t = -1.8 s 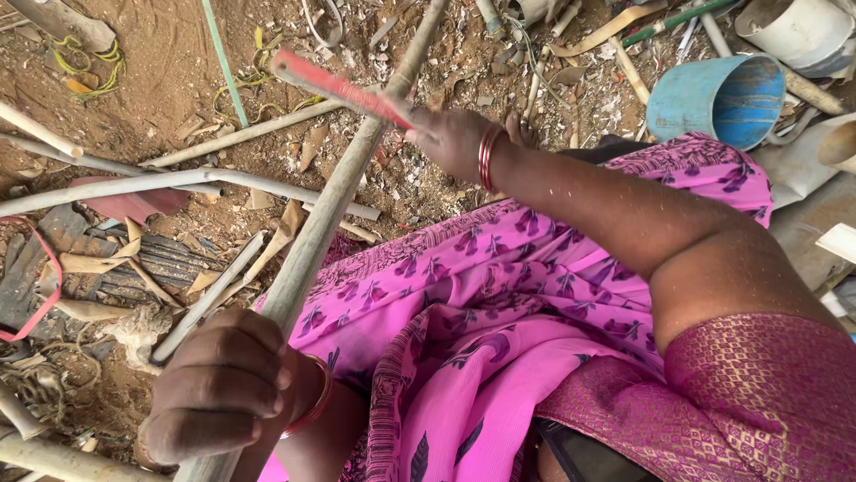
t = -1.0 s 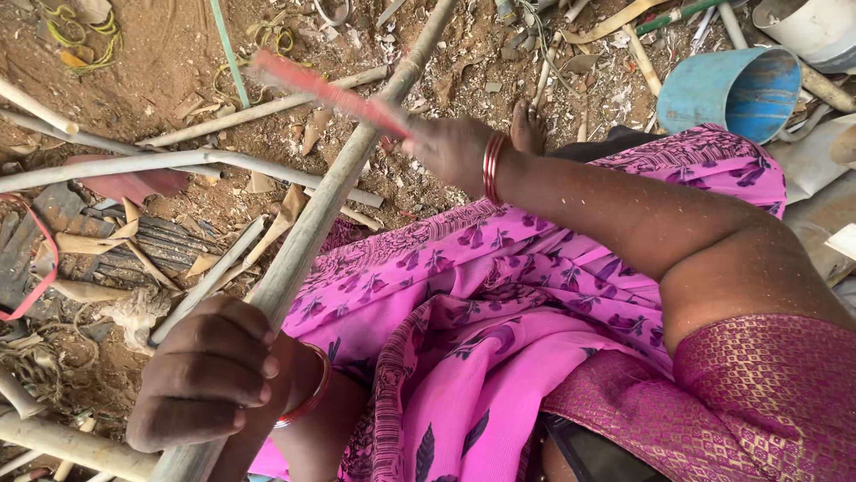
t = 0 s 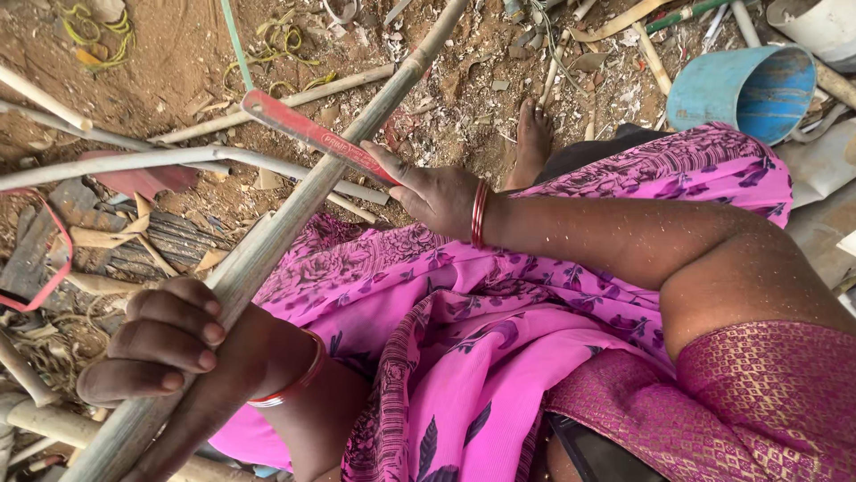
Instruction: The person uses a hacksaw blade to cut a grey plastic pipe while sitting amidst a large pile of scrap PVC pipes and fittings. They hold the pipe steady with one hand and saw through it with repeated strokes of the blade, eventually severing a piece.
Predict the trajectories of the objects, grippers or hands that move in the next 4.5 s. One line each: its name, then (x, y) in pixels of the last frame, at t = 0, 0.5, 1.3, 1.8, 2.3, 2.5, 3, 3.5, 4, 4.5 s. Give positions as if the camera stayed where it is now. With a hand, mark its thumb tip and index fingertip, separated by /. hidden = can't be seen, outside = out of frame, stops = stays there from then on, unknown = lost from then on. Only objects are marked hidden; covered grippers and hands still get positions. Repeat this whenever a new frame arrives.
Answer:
long grey plastic pipe: (289, 221) (285, 226) (273, 223) (252, 217) (258, 225) (242, 223) (235, 224) (241, 223) (236, 217) (220, 228)
red hacksaw blade: (341, 147) (406, 81) (358, 119) (303, 161) (360, 100) (304, 167) (312, 150) (389, 78) (367, 93) (309, 151)
left hand: outside/(160, 374) (117, 475)/(150, 367) outside/(147, 348) (118, 443)/(158, 309) (138, 414)/(187, 289) (126, 406)/(178, 282) (108, 418)/(158, 296) (98, 418)/(144, 299) (94, 377)/(143, 275) (93, 365)/(149, 277)
right hand: (404, 199)/(387, 148) (426, 124)/(415, 67) (400, 167)/(379, 119) (380, 211)/(354, 159) (388, 146)/(376, 93) (376, 215)/(354, 166) (377, 192)/(356, 160) (402, 124)/(408, 124) (391, 143)/(388, 84) (363, 194)/(349, 155)

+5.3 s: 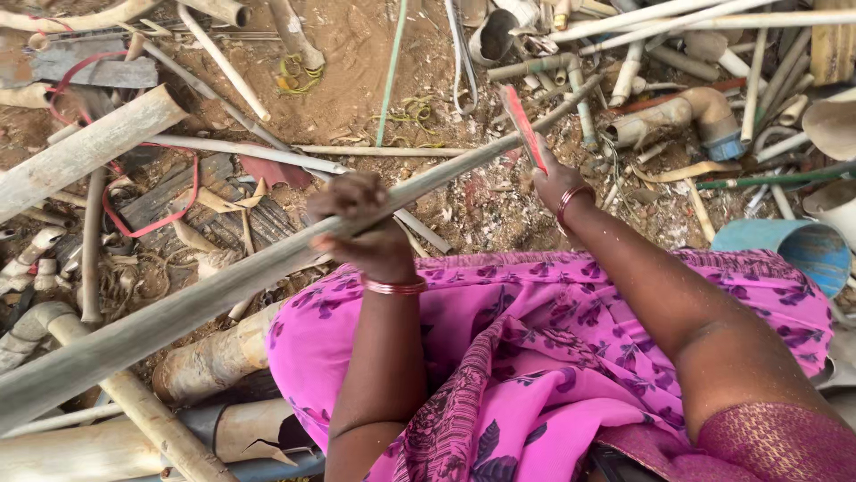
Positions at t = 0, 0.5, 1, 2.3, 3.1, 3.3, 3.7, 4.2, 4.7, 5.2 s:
long grey plastic pipe: (310, 244) (262, 235) (279, 265) (482, 181) (481, 178) (471, 179) (464, 180) (445, 188) (445, 200) (434, 206)
red hacksaw blade: (527, 134) (552, 134) (544, 131) (524, 135) (505, 150) (474, 168) (501, 152) (445, 192) (469, 177) (456, 192)
left hand: (325, 239)/(354, 211) (361, 159)/(383, 167) (340, 178)/(356, 183) (469, 262)/(458, 253) (460, 252)/(452, 246) (441, 246)/(438, 241) (427, 241)/(428, 239) (408, 225)/(414, 232) (431, 233)/(421, 234) (419, 214)/(403, 226)
right hand: (538, 175)/(544, 134) (550, 164)/(558, 123) (545, 161)/(552, 119) (532, 170)/(534, 129) (512, 186)/(512, 147) (503, 201)/(500, 168) (510, 190)/(509, 152) (480, 238)/(477, 201) (490, 227)/(484, 183) (487, 230)/(482, 188)

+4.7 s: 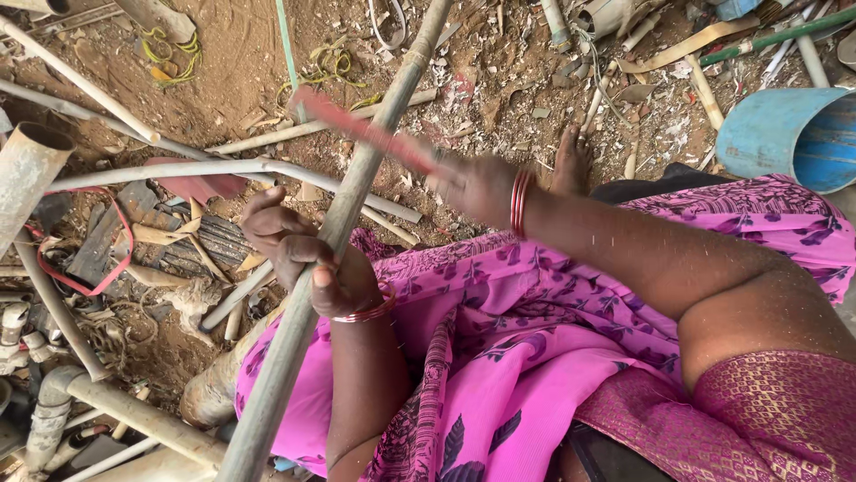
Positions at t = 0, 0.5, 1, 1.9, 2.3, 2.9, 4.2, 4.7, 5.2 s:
long grey plastic pipe: (342, 214) (336, 217) (329, 216) (324, 221) (330, 205) (341, 206) (318, 202) (305, 203) (234, 204)
red hacksaw blade: (385, 141) (375, 165) (405, 114) (415, 85) (397, 87) (405, 81) (356, 173) (431, 63) (477, 15)
left hand: (326, 279)/(332, 255) (311, 246)/(312, 244) (301, 242)/(304, 239) (258, 435)/(292, 336) (257, 436)/(292, 337) (268, 435)/(302, 336) (218, 387)/(266, 311) (181, 368)/(239, 299) (47, 413)/(117, 322)
right hand: (428, 193)/(406, 144) (426, 199)/(405, 151) (439, 162)/(423, 111) (447, 132)/(435, 83) (437, 138)/(424, 88) (435, 125)/(435, 103) (421, 213)/(405, 165) (450, 118)/(446, 82) (479, 62)/outside

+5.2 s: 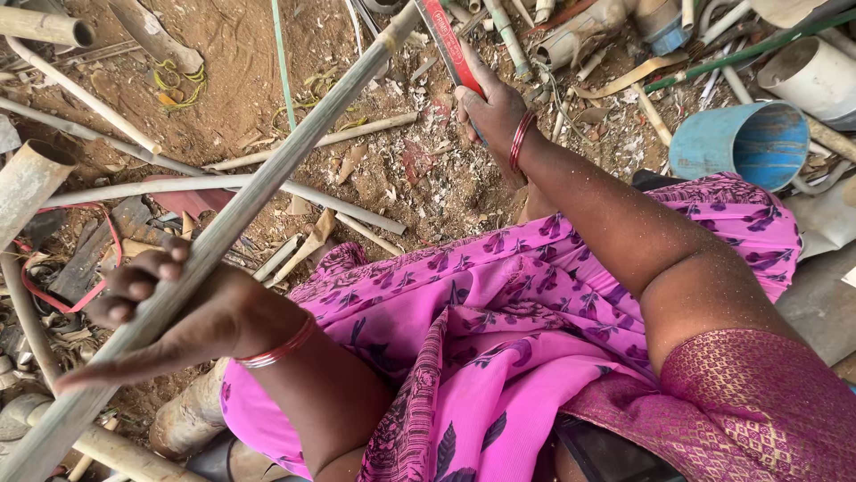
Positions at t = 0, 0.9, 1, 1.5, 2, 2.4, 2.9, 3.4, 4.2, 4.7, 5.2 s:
long grey plastic pipe: (241, 212) (303, 175) (313, 171) (450, 151) (440, 143) (330, 194) (301, 219) (322, 219) (314, 224) (287, 232) (245, 247)
red hacksaw blade: (455, 56) (596, 30) (631, 25) (771, 33) (764, 20) (637, 65) (474, 96) (418, 125) (431, 120) (442, 114) (466, 107)
left hand: (57, 398)/(128, 316) (6, 449)/(40, 436) outside/(32, 428) (17, 364)/(57, 360) (142, 283)/(216, 278) (126, 331)/(203, 295) (160, 321)/(228, 276) (205, 317)/(246, 273) (245, 276)/(272, 250) (202, 337)/(228, 279) (98, 441)/(144, 329)
right hand: (459, 95)/(465, 40) (577, 51)/outside (601, 46)/outside (785, 1)/outside outside (620, 28)/(599, 24) (487, 129)/(481, 83) (442, 171)/(440, 147) (456, 159)/(449, 121) (463, 146)/(451, 102) (470, 129)/(468, 79)

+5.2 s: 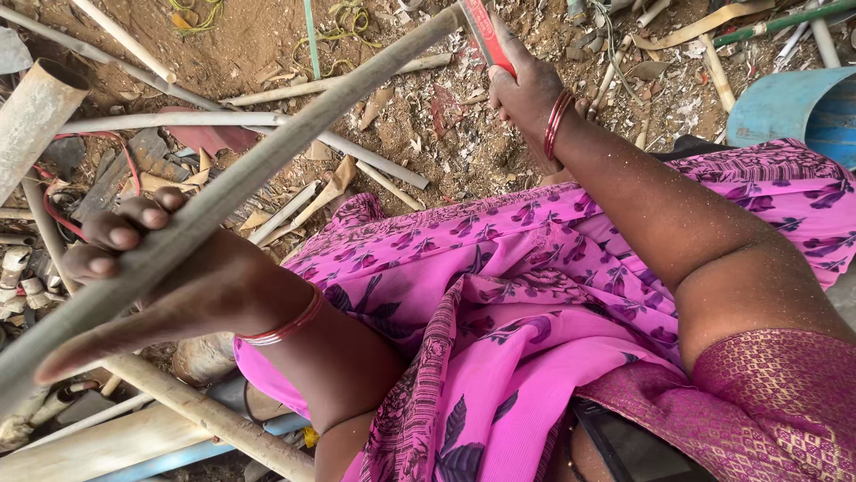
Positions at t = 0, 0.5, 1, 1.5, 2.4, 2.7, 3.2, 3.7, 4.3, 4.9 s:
long grey plastic pipe: (230, 190) (261, 209) (275, 200) (271, 208) (100, 291) (108, 314) (129, 285) (201, 233) (254, 187) (266, 160)
red hacksaw blade: (492, 47) (498, 51) (460, 48) (473, 38) (423, 29) (295, 167) (312, 157) (326, 146) (427, 69) (437, 68)
left hand: (68, 387)/(119, 271) (68, 402)/(145, 311) (79, 384)/(160, 310) (91, 362)/(170, 296) (115, 330)/(149, 258) (146, 329)/(185, 254) (132, 323)/(168, 249) (125, 338)/(160, 256) (124, 357)/(158, 249) (117, 350)/(154, 241)
right hand: (493, 74)/(498, 12) (499, 71)/(504, 10) (474, 86)/(466, 31) (486, 82)/(486, 27) (429, 92)/(436, 44) (347, 227)/(319, 164) (358, 199)/(347, 152) (371, 203)/(361, 154) (426, 123)/(428, 85) (439, 116)/(448, 80)

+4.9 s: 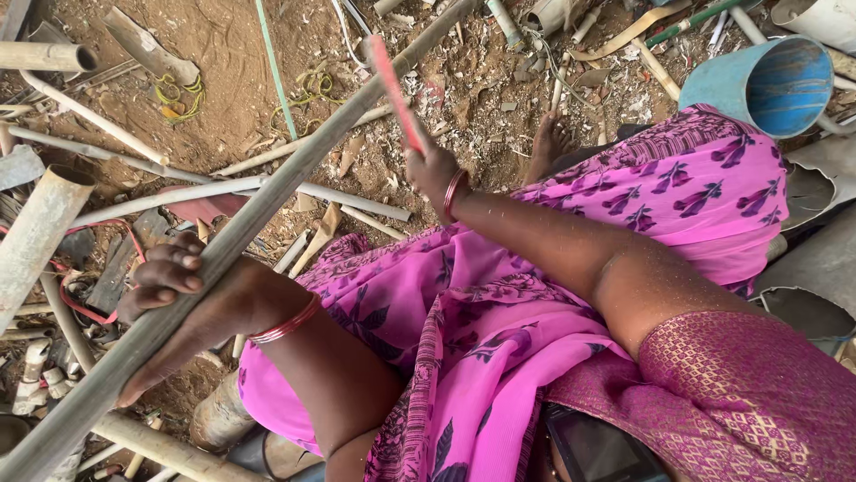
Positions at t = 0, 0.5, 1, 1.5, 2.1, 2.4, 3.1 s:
long grey plastic pipe: (254, 214) (260, 206) (262, 201) (252, 218) (244, 214) (186, 304) (189, 441)
red hacksaw blade: (403, 110) (357, 163) (355, 157) (405, 101) (475, 53) (477, 67) (460, 22)
left hand: (141, 404)/(164, 300) (131, 405)/(154, 298) (118, 406)/(149, 303) (125, 407)/(153, 304) (116, 431)/(139, 326) outside/(105, 394) outside
right hand: (412, 151)/(414, 119) (383, 187)/(377, 159) (382, 180)/(372, 145) (414, 140)/(417, 105) (461, 85)/(482, 58) (463, 57)/(465, 60) outside

